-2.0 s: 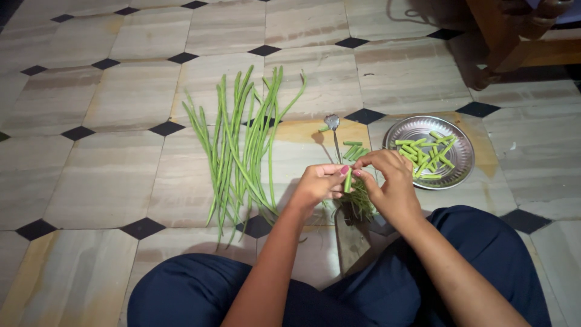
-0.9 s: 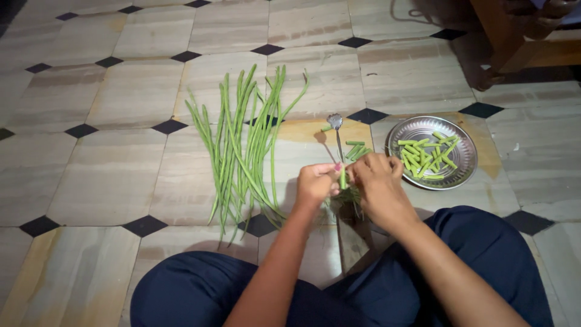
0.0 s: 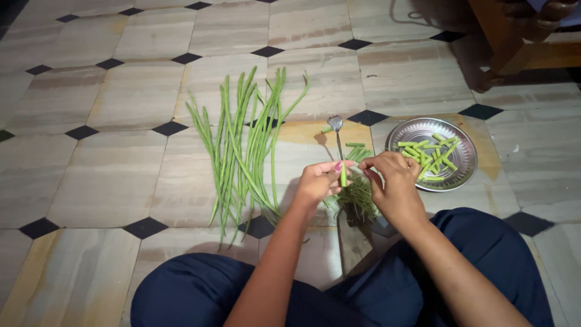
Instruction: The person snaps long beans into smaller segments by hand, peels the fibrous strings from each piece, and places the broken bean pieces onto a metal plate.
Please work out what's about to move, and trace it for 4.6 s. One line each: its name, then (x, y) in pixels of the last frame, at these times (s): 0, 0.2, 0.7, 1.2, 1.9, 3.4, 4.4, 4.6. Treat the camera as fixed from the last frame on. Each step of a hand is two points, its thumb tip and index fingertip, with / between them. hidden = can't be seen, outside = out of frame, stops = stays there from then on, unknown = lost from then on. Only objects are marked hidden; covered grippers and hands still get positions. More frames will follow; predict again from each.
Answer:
short green bean segment: (343, 175) (349, 179) (351, 183) (350, 185) (351, 186) (352, 180) stops
left hand: (340, 166)/(351, 165) (346, 169)/(354, 169) (351, 171)/(358, 175) (351, 173)/(357, 177) (350, 175)/(356, 179) (350, 176)/(352, 170) stops

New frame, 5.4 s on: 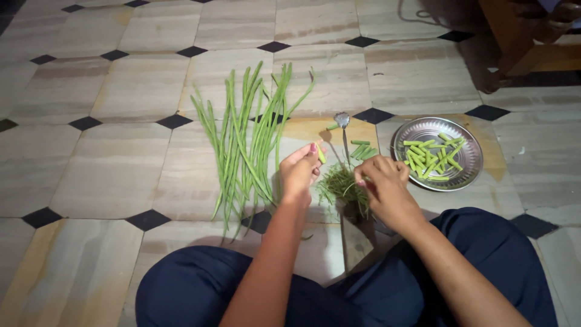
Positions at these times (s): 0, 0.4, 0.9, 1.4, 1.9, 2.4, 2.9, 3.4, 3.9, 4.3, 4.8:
short green bean segment: (320, 154) (342, 161) (349, 163) (362, 161) (361, 170) (353, 169) (328, 148) (362, 166) stops
left hand: (316, 148)/(319, 144) (333, 159)/(334, 155) (339, 162)/(341, 159) (349, 164)/(353, 168) (355, 177)/(359, 178) (349, 175)/(352, 175) (328, 162)/(329, 155) (355, 182)/(355, 173) (358, 183)/(360, 177) stops
right hand: (367, 187)/(359, 180) (363, 173)/(364, 164) (359, 175)/(364, 168) (373, 164)/(379, 163) (372, 169)/(375, 164) (359, 176)/(364, 169) (362, 178)/(366, 172) (371, 164)/(377, 156) (373, 164)/(378, 158) (368, 166)/(373, 163) (372, 165)/(377, 159)

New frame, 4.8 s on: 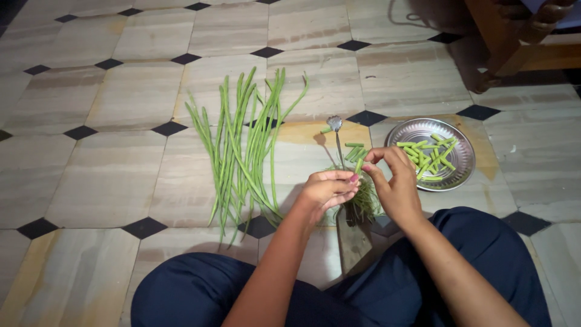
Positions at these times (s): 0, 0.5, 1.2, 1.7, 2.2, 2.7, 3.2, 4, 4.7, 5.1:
short green bean segment: (358, 168) (359, 172) (353, 168) (320, 148) (355, 164) (358, 168) (357, 172) (356, 171) (311, 146) (334, 154)
left hand: (353, 184)/(355, 177) (354, 187)/(356, 182) (350, 179)/(355, 174) (321, 161)/(321, 152) (347, 179)/(350, 169) (352, 180)/(355, 173) (348, 184)/(353, 177) (354, 186)/(357, 180) (313, 157)/(313, 148) (333, 163)/(336, 155)
right hand: (366, 166)/(371, 160) (365, 168)/(369, 163) (366, 173)/(362, 165) (358, 185)/(353, 181) (368, 165)/(372, 156) (368, 165)/(372, 160) (363, 170)/(368, 164) (365, 172)/(365, 165) (360, 180)/(362, 177) (368, 168)/(368, 163)

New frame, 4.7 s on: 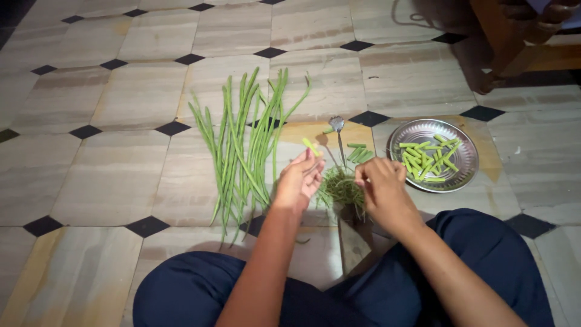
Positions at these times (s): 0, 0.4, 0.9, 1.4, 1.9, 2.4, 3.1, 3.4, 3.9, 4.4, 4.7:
short green bean segment: (311, 147) (334, 155) (345, 161) (349, 167) (354, 174) (349, 171) (353, 180) (352, 180) (351, 181) (348, 179) (322, 158)
left hand: (312, 158)/(313, 149) (333, 164)/(336, 157) (343, 170)/(345, 164) (348, 179)/(347, 172) (349, 183)/(351, 176) (346, 177)/(355, 173) (351, 177)/(357, 177) (351, 176)/(357, 176) (351, 178)/(355, 177) (350, 172)/(353, 173) (318, 160)/(323, 156)
right hand: (359, 181)/(361, 179) (367, 169)/(367, 164) (357, 177)/(357, 172) (355, 185)/(359, 177) (364, 173)/(370, 169) (373, 165)/(369, 159) (359, 175)/(367, 167) (358, 175)/(368, 166) (358, 176)/(364, 171) (355, 174)/(360, 169) (348, 185)/(353, 184)

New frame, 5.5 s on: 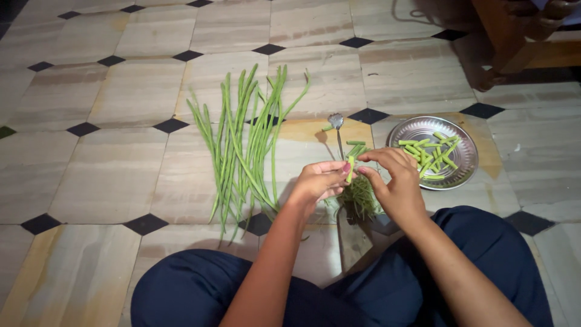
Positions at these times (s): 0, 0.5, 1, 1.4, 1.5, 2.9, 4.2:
right hand: (362, 169)/(364, 158) (356, 176)/(356, 159) (356, 181)/(354, 174) stops

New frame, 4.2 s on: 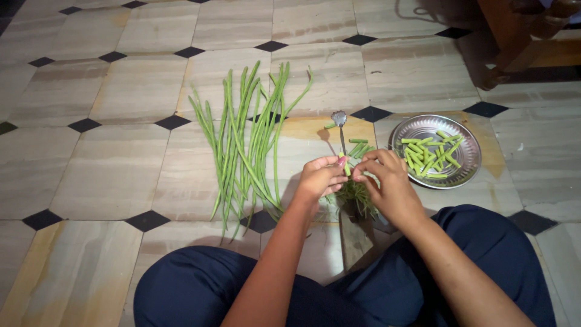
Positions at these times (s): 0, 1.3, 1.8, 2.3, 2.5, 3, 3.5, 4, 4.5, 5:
short green bean segment: (345, 163) (347, 164) (351, 167) (357, 177) (354, 173) (355, 176) (353, 180) (353, 183) (352, 179) (344, 167)
left hand: (343, 163)/(346, 160) (343, 167)/(346, 161) (347, 168)/(349, 164) (354, 178)/(363, 175) (352, 171)/(359, 170) (352, 172)/(358, 172) (355, 177)/(358, 176) (356, 179)/(356, 179) (351, 174)/(355, 172) (342, 163)/(347, 162)
right hand: (358, 180)/(358, 172) (354, 180)/(356, 168) (363, 174)/(360, 170) (372, 161)/(376, 159) (372, 166)/(379, 163) (363, 171)/(365, 161) (363, 173)/(368, 165) (364, 174)/(365, 167) (365, 174)/(363, 170) (363, 170)/(365, 155)

